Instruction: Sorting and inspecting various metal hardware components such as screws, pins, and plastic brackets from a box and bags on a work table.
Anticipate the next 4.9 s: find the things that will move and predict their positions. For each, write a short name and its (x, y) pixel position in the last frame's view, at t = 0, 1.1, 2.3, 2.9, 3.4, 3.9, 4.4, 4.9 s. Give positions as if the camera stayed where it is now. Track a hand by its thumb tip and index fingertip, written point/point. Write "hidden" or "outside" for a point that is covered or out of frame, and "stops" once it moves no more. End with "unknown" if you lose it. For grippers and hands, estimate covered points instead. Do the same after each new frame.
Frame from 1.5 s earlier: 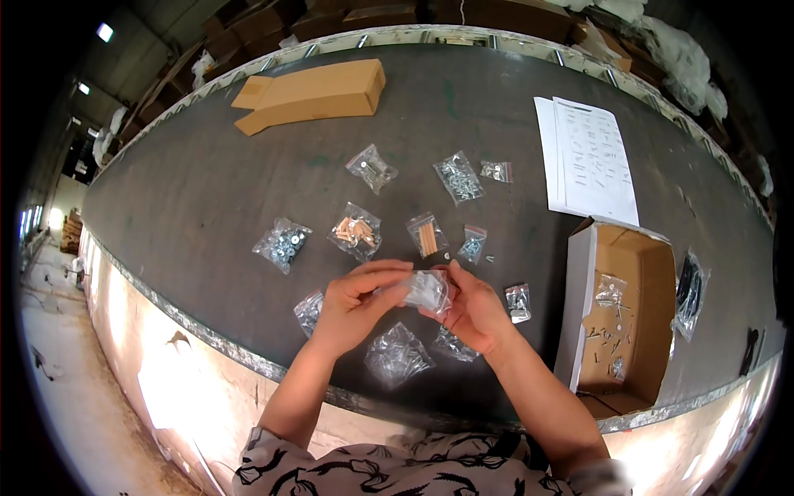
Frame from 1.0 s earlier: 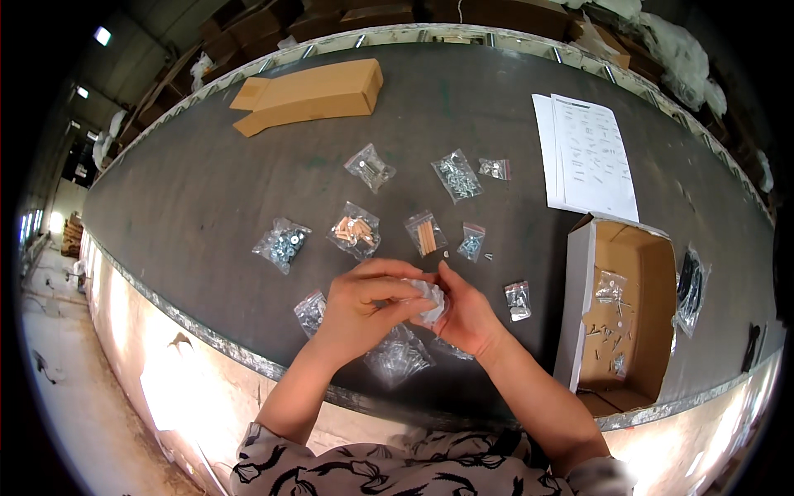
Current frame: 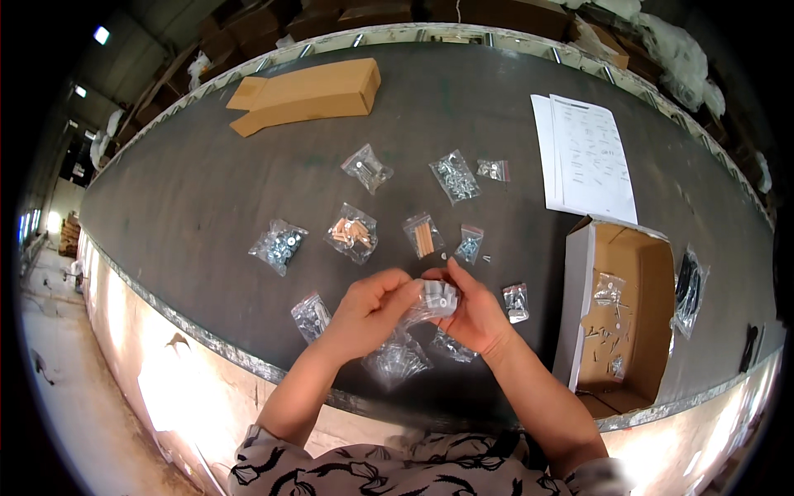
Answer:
clear plastic bag for white brackets: (428, 301) (420, 285) (403, 284) (371, 286) (356, 276) stops
first pair of white plastic brackets: hidden hidden (440, 287) (453, 284) (456, 300) (471, 310) (482, 310) (476, 308)
second pair of white plastic brackets: hidden hidden (465, 312) (476, 307) (483, 319) (500, 328) (506, 329) (508, 320)
left hand: (414, 282)/(411, 295) (395, 267)/(402, 273) (392, 276)/(403, 274) (364, 274)/(353, 256) (438, 294)/(441, 285) (451, 309)/(459, 295) (460, 306)/(468, 300) (461, 313)/(466, 293)
right hand: (455, 260)/(429, 273) (463, 265)/(442, 268) (453, 286)/(441, 275) (470, 270)/(455, 278) (469, 280)/(453, 293) (484, 290)/(464, 301) (490, 291)/(472, 297) (499, 272)/(474, 292)

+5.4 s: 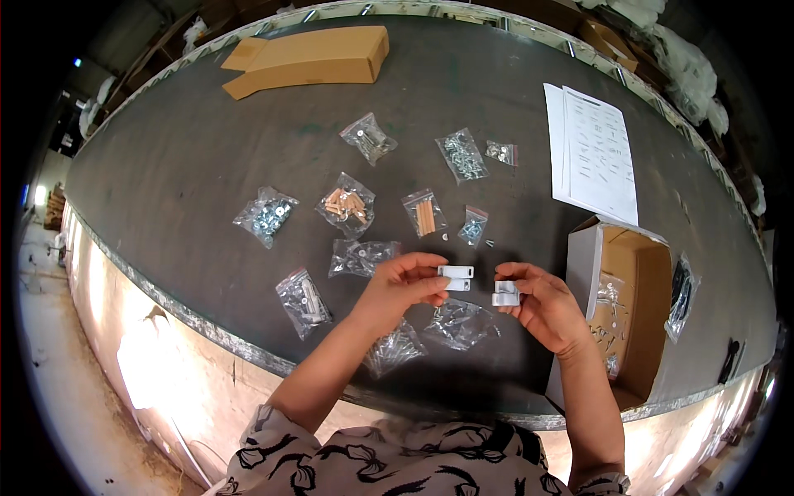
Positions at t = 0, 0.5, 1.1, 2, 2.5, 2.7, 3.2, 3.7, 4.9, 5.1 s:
first pair of white plastic brackets: (455, 278) (451, 273) (452, 274) (441, 269) (442, 270) (444, 266) (468, 280) (478, 291) (470, 297) (461, 312)
second pair of white plastic brackets: (506, 293) (501, 286) (504, 289) (509, 282) (509, 290) (510, 313) (510, 327) (522, 337) hidden hidden
left hand: (441, 282)/(445, 264) (438, 278)/(442, 258) (436, 280)/(442, 259) (436, 275)/(431, 255) (436, 275)/(432, 255) (436, 275)/(435, 258) (439, 277)/(449, 267) (454, 288)/(460, 277) (466, 295)/(472, 285) (460, 311)/(463, 302)
right hand: (521, 282)/(502, 270) (515, 299)/(503, 269) (516, 305)/(509, 265) (522, 303)/(513, 262) (523, 294)/(513, 268) (497, 286)/(491, 275) (490, 283)/(478, 273) (502, 295)/(489, 288) (499, 312)/(501, 296) (483, 331)/(483, 316)

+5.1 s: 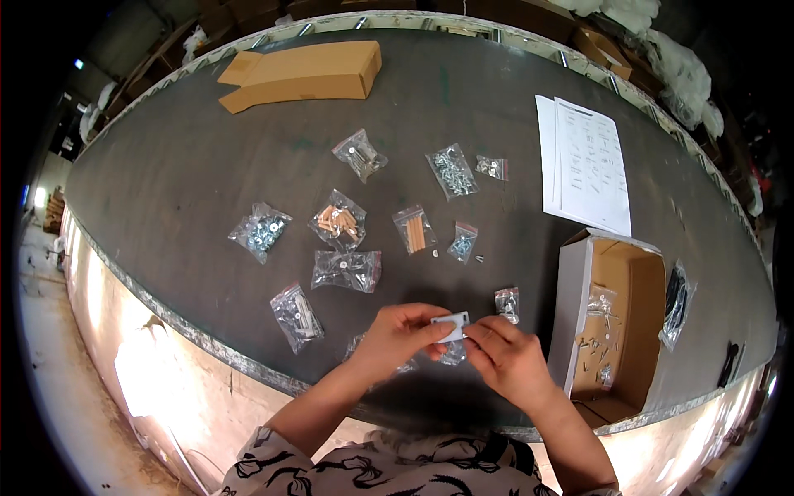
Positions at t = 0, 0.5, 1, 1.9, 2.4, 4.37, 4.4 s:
first pair of white plastic brackets: (450, 327) (444, 309) (450, 308) (443, 280) (439, 280) (482, 297) (483, 297)
short silver screw: (480, 259) (480, 259) (480, 259) (480, 258) hidden (515, 306) (516, 307)
left hand: (449, 326)/(453, 317) (444, 304)/(449, 304) (445, 309)/(454, 297) (437, 278)/(444, 273) (433, 278)/(439, 273) (470, 303)/(477, 281) (470, 304)/(478, 281)
right hand: (473, 346)/(472, 331) (466, 327)/(467, 314) (474, 326)/(474, 313) (488, 271)/(490, 261) (488, 262)/(484, 255) (517, 309)/(511, 298) (518, 312)/(513, 300)

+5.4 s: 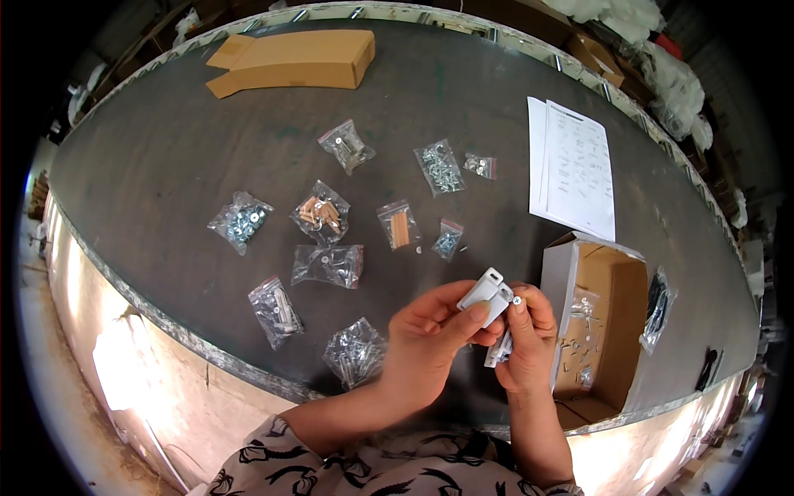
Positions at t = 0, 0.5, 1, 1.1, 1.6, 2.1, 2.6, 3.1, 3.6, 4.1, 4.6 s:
first pair of white plastic brackets: (486, 298) (496, 298) (477, 289) (473, 288) (455, 280) (386, 272) (405, 277) (435, 293) (468, 312) stops
second pair of white plastic brackets: (500, 350) (505, 352) (505, 351) (504, 350) (492, 344) (501, 343) (509, 341) (518, 340) (528, 357) (532, 352) (529, 349)
short silver screw: (516, 300) (529, 302) (525, 302) (523, 301) (493, 308) (464, 314) (464, 314) hidden hidden hidden hidden
thin dark screw: (464, 249) (464, 249) (464, 249) (464, 249) (464, 249) (464, 249) (461, 252) (476, 272) (503, 314) (504, 314) hidden
right hand: (517, 307)/(512, 292) (529, 306)/(523, 295) (528, 305)/(523, 293) (527, 303)/(522, 291) (513, 288)/(503, 277) (481, 272)/(481, 257) (473, 258)/(473, 249) (493, 301)/(487, 285) (513, 321)/(511, 309) (510, 321)/(514, 299) (500, 314)/(510, 297)

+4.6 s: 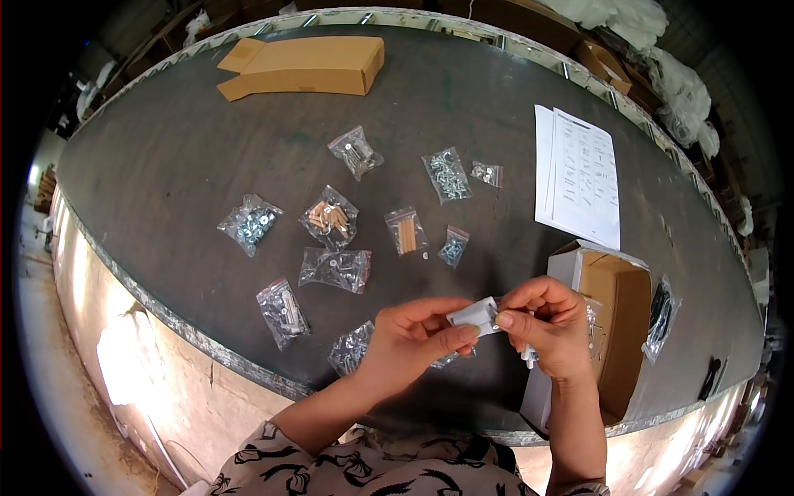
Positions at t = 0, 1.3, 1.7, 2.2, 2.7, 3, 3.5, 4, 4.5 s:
first pair of white plastic brackets: (474, 319) (471, 313) (466, 308) (470, 304) (474, 301) (472, 309) (450, 303) (453, 317) (474, 316)
second pair of white plastic brackets: (530, 355) (535, 356) (525, 365) (509, 360) hidden hidden hidden hidden (540, 373)
thin dark screw: hidden (505, 307) (496, 314) (481, 314) (494, 313) (499, 313) (487, 316) (477, 318) (477, 318)
left hand: (465, 335)/(473, 305) (464, 330)/(467, 298) (452, 312)/(464, 293) unknown
right hand: (502, 320)/(513, 304) (514, 313)/(517, 301) (508, 321)/(510, 308) (495, 324)/(487, 307) (503, 312)/(499, 306) (513, 321)/(511, 312) (505, 341)/(506, 334) (495, 344)/(498, 341) (520, 323)/(511, 313)

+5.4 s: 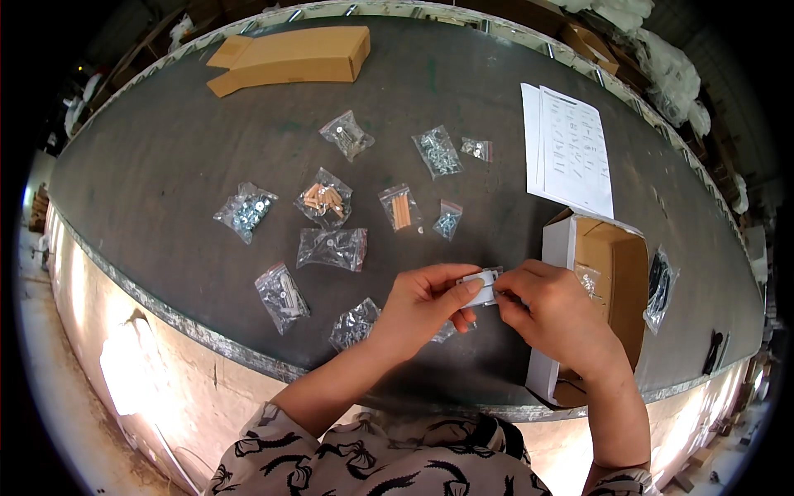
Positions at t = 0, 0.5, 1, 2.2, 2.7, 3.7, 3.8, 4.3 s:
first pair of white plastic brackets: (478, 289) (473, 282) (450, 267) (442, 272) stops
second pair of white plastic brackets: hidden hidden (533, 327) (499, 411) (494, 428) (482, 343) (481, 343) (474, 344)
left hand: (473, 285)/(481, 275) (472, 276)/(478, 271) (449, 266)/(451, 258) (459, 367)/(465, 384) (457, 405)/(469, 401) (468, 358)/(477, 356) (463, 343)/(475, 343) (449, 331)/(463, 333)
right hand: (507, 300)/(509, 291) (502, 297)/(501, 284) (506, 286)/(501, 283) (471, 387)/(467, 377) (481, 391)/(468, 387) (523, 326)/(488, 314) (517, 332)/(489, 319) (488, 355)/(492, 323)

